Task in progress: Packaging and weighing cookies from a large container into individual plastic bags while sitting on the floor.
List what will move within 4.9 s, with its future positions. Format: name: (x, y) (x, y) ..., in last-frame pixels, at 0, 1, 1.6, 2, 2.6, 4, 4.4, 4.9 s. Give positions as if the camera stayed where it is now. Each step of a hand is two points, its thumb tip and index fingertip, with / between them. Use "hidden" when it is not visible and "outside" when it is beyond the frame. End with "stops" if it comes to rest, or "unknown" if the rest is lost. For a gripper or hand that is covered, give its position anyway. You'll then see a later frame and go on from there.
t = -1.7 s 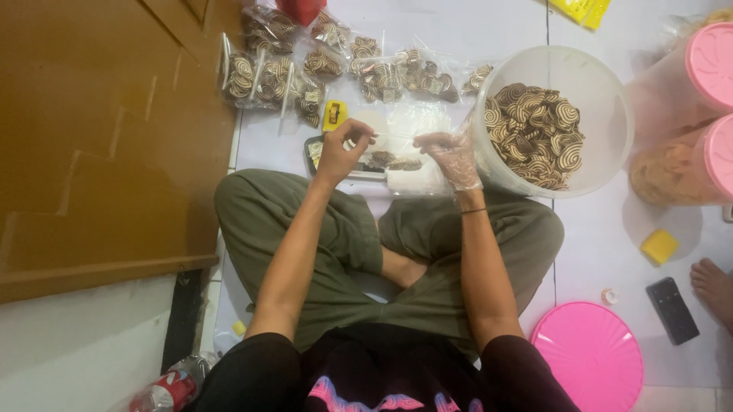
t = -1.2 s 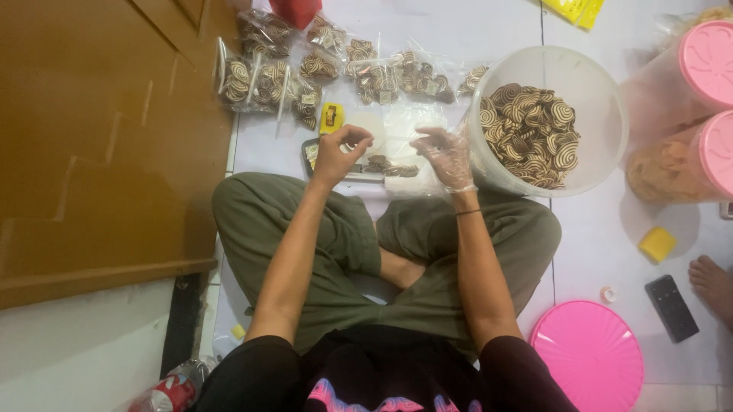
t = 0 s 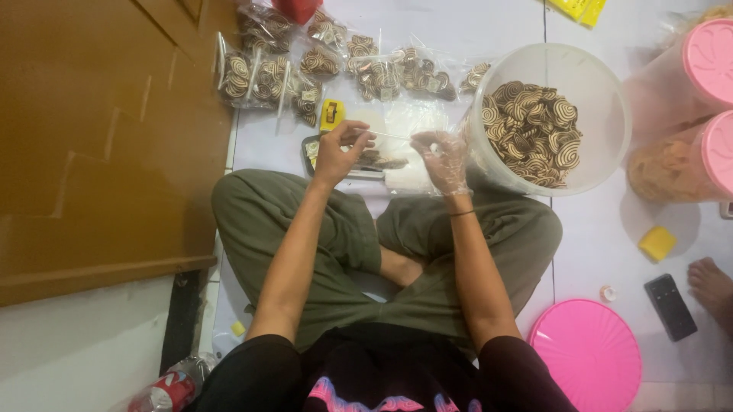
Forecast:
clear bag filled with cookies: (387, 153) (392, 153) (395, 150) (393, 150) (391, 155) (406, 149) stops
left hand: (371, 138)/(370, 128) (371, 138)/(375, 129) (371, 140)/(375, 135) (370, 139)/(373, 134) (376, 142)/(372, 135) (329, 139)/(323, 128) (325, 127)/(323, 130) (329, 129)/(325, 130)
right hand: (410, 143)/(414, 136) (418, 139)/(419, 138) (415, 140)/(420, 132) (416, 140)/(416, 140) (414, 142)/(412, 137) (425, 128)/(425, 127) (428, 131)/(433, 134) (430, 131)/(429, 136)

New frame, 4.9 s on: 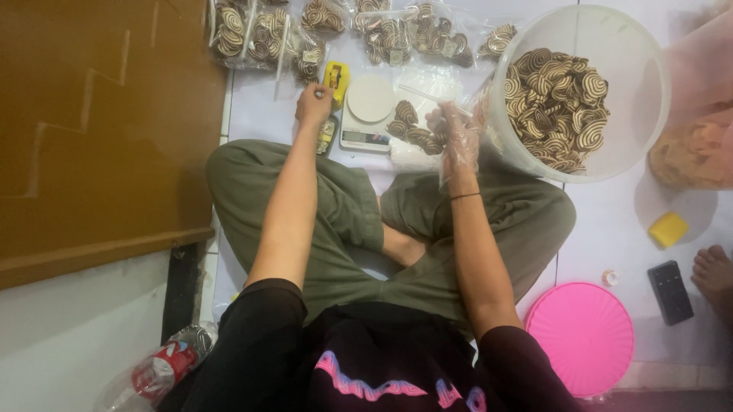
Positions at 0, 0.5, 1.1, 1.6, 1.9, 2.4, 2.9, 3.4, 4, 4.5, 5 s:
clear bag filled with cookies: (419, 124) (420, 122) (419, 122) (418, 123) (419, 121) (416, 127) (419, 129) (421, 131) (413, 125) (399, 136) (337, 93)
left hand: (331, 91)/(327, 92) (329, 90)/(326, 91) (332, 90)/(325, 94) (323, 98)/(328, 105) (323, 98)/(321, 98) (408, 113)/(405, 107) (422, 106)/(412, 90) (419, 108)/(415, 106) (414, 106)/(411, 108) (406, 119)/(401, 119) (323, 82)/(323, 76)
right hand: (445, 101)/(443, 107) (446, 99)/(443, 107) (448, 99)/(443, 106) (442, 98)/(441, 109) (443, 98)/(439, 110) (432, 100)/(430, 106) (427, 100)/(425, 104) (427, 111)/(422, 109) (422, 105)/(426, 107) (408, 116)/(412, 116) (390, 104)/(399, 82)

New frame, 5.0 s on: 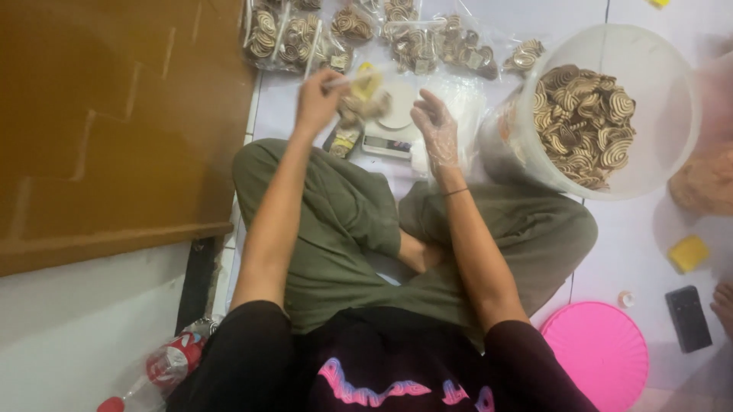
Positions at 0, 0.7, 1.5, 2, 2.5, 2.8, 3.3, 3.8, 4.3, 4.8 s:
clear bag filled with cookies: (360, 101) (334, 45) (335, 40) (343, 35) stops
clear plastic bag: hidden hidden hidden hidden hidden hidden (439, 128) (434, 122) (431, 104) (424, 111)
left hand: (346, 89)/(346, 83) (325, 69)/(317, 62) (314, 52)/(314, 53) (336, 79)/(301, 73) (339, 84)/(321, 82) (387, 101)/(388, 95) (425, 162)/(429, 142) (420, 129)/(417, 122) (411, 116)/(394, 87) (386, 101)/(380, 105)
right hand: (411, 113)/(421, 92) (406, 128)/(409, 118) (408, 131)/(409, 120) (413, 127)/(414, 118) (421, 122)/(426, 114) (429, 144)/(447, 122) (431, 155)/(437, 136) (425, 160)/(432, 132) (440, 121)/(450, 104) (439, 132)/(453, 113)

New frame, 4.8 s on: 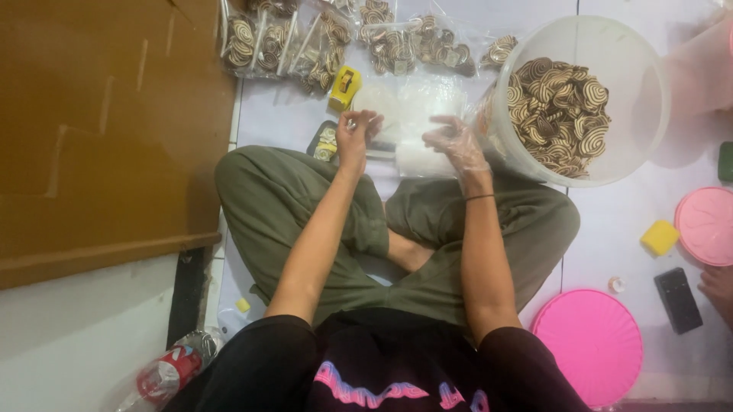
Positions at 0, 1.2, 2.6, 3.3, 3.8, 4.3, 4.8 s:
clear plastic bag: (403, 118) (396, 120) (429, 131) (432, 128) (443, 119) (444, 111) (449, 96)
left hand: (366, 111)/(360, 115) (373, 120)/(366, 124) (438, 154)/(419, 131) (415, 110)/(415, 105) (434, 108)/(446, 92) (437, 100)/(464, 81) (451, 90)/(470, 83)
right hand: (418, 138)/(432, 119) (417, 124)/(418, 117) (450, 115)/(453, 121) (462, 108)/(466, 114) (519, 95)/(537, 67) (503, 114)/(507, 99) (527, 92)/(536, 89)

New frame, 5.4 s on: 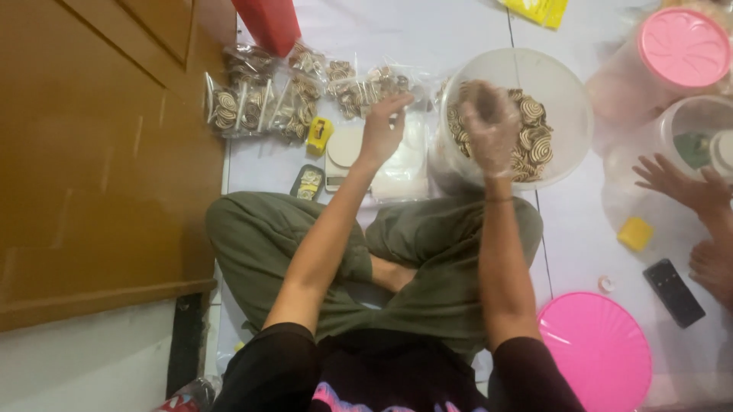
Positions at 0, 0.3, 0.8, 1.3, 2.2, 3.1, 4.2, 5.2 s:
clear plastic bag: (405, 135) (406, 145) (402, 155) (396, 153) (400, 152) (404, 146) (406, 158) (407, 161)
handful of spiral cookies: (486, 106) (421, 113) (409, 133) hidden hidden hidden (403, 174) (406, 175)
left hand: (402, 113)/(415, 96) (403, 122)/(413, 98) (399, 129)/(414, 110) (385, 124)/(400, 118) (391, 133)/(405, 126) (404, 133)/(410, 110) (398, 142)/(410, 125) (396, 143)/(408, 131)
right hand: (461, 102)/(473, 82) (410, 115)/(413, 92) (410, 147)/(406, 129) (404, 148)/(406, 146) (453, 145)/(463, 129) (474, 107)/(473, 92) (458, 137)/(457, 128) (463, 123)/(459, 118)

